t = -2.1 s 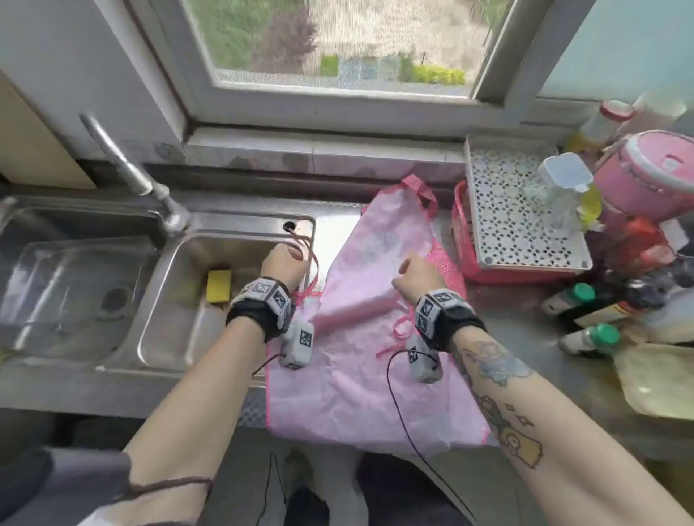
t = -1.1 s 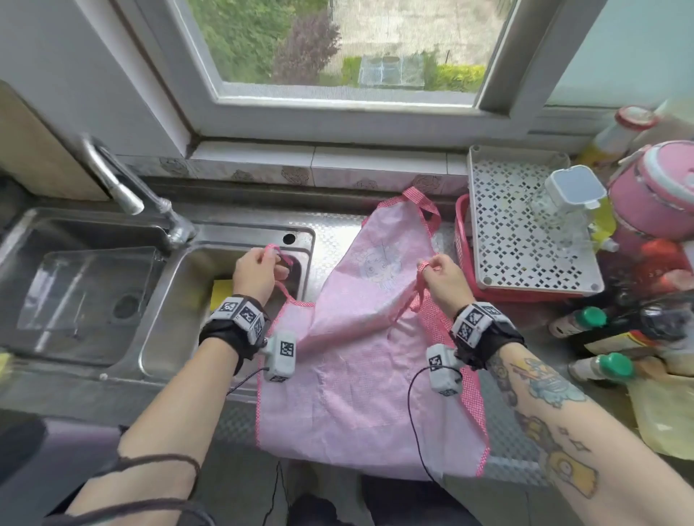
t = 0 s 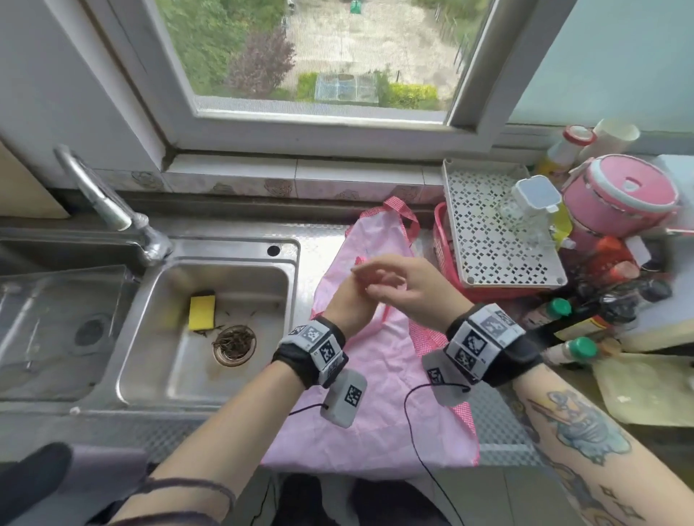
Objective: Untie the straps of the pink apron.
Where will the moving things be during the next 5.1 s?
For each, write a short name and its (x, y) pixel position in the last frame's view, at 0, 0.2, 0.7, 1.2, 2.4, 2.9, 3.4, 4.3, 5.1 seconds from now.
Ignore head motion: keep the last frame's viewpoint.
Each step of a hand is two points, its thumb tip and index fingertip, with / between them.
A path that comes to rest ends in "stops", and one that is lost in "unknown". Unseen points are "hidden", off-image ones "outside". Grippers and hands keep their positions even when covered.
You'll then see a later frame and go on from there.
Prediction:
pink apron: (375, 352) (371, 349) (372, 351) (363, 349) (365, 351) (361, 350) (359, 348) (369, 353) (369, 353)
left hand: (382, 281)/(396, 287) (370, 264)/(385, 283) (361, 258)/(372, 271) (336, 266)/(349, 278) (284, 325)/(263, 312) (330, 331)/(322, 333) (345, 323)/(333, 346) (357, 318)/(353, 300) (350, 322)/(341, 319)
right hand: (371, 286)/(356, 272) (387, 262)/(382, 254) (357, 316)/(362, 323) (363, 286)/(352, 282) (434, 341)/(432, 340) (367, 326)/(376, 341) (380, 304)/(378, 310) (356, 326)/(352, 312) (355, 313)/(358, 335)

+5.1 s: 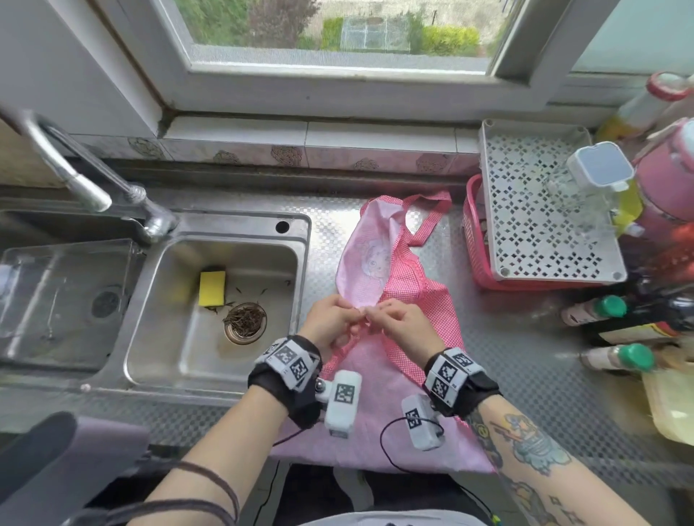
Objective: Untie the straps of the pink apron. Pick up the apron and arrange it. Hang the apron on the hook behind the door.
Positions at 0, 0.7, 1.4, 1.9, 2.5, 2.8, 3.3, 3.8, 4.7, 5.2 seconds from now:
pink apron: (380, 352) (382, 353) (367, 337) (384, 355) (391, 371) (390, 382) (390, 384) (400, 433) outside hidden
left hand: (361, 316)/(349, 313) (349, 292)/(341, 282) (359, 250)/(372, 265) (367, 267)/(365, 244) (385, 305)/(380, 309) (410, 324)/(403, 320) (373, 296)/(384, 303) (427, 292)/(391, 263) unknown
right hand: (365, 308)/(368, 332) (403, 273)/(411, 261) (394, 280)/(371, 265) (423, 274)/(417, 251) (409, 349)/(398, 351) (389, 253)/(400, 246) (388, 269)/(382, 280) (424, 358)/(407, 343) unknown

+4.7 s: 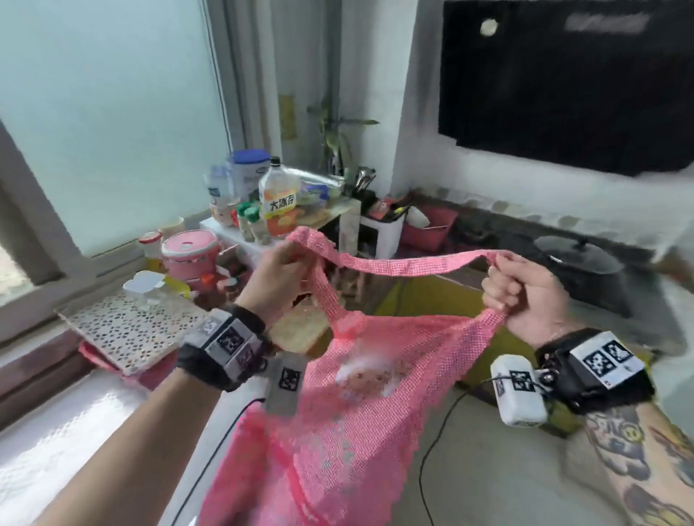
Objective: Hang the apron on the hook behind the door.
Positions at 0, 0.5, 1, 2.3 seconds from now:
pink apron: (331, 445) outside outside outside
left hand: (309, 259)/(328, 256) (686, 225)/outside outside unknown
right hand: (494, 262)/(503, 267) outside outside unknown

